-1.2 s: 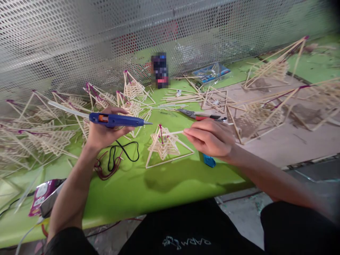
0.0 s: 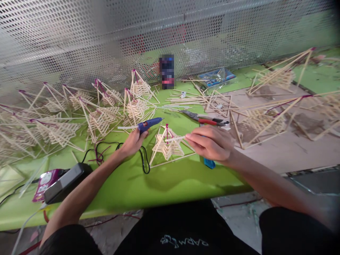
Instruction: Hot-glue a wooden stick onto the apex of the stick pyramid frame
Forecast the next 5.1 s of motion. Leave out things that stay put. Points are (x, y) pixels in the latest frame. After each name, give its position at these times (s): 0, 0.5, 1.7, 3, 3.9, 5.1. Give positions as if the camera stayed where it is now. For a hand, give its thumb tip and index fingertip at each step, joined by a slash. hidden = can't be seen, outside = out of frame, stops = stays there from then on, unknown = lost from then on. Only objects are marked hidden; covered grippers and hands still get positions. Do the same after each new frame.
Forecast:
blue hot glue gun: (148, 125) (143, 128) (140, 126) (140, 126) hidden hidden
thin wooden stick: (176, 139) (176, 139) (179, 135) (181, 129) (180, 127) (180, 126)
left hand: (146, 131)/(146, 132) (141, 134)/(140, 131) (135, 143)/(135, 139) (169, 130)/(171, 127) (168, 131)/(169, 124) (168, 131)/(170, 124)
right hand: (187, 137)/(187, 138) (188, 138)/(187, 137) (189, 133)/(189, 134) (191, 127)/(191, 128) (190, 126)/(189, 126) (189, 125)/(189, 125)

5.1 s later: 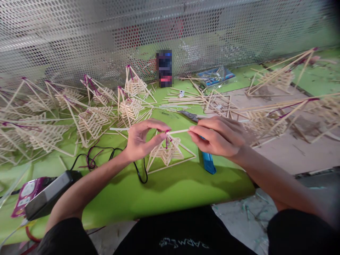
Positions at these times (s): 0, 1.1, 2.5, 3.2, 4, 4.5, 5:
left hand: (167, 136)/(169, 129) (163, 136)/(166, 126) (158, 143)/(169, 131) (161, 150)/(175, 147) (163, 145)/(172, 146) (171, 142)/(171, 129) (169, 140)/(171, 131)

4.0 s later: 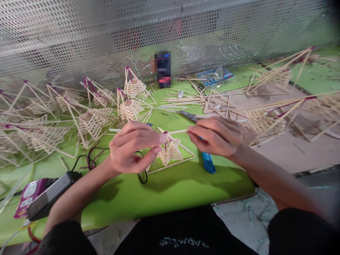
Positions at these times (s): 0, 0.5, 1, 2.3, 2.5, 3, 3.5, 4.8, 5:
left hand: (161, 145)/(170, 145) (170, 142)/(169, 129) (167, 140)/(169, 131) stops

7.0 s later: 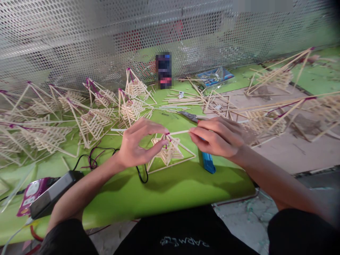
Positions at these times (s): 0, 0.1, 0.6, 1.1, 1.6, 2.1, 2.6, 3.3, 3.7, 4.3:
left hand: (167, 141)/(170, 133) (167, 141)/(170, 133) (167, 140)/(171, 134) (166, 141)/(171, 134) (164, 143)/(166, 129) (155, 130)/(159, 130) (130, 143)/(137, 143) (130, 140)/(127, 140) (135, 140)/(124, 136) (135, 136)/(132, 133)

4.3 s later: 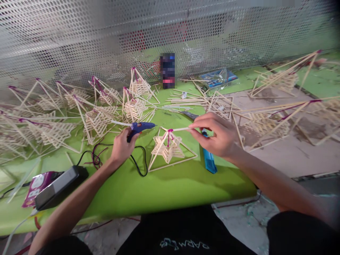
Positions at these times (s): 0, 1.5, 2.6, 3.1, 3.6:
blue hot glue gun: (139, 128) (125, 127) (129, 127) (133, 136) hidden
left hand: (138, 134)/(134, 132) (138, 131)/(131, 125) (138, 131)/(134, 128) unknown

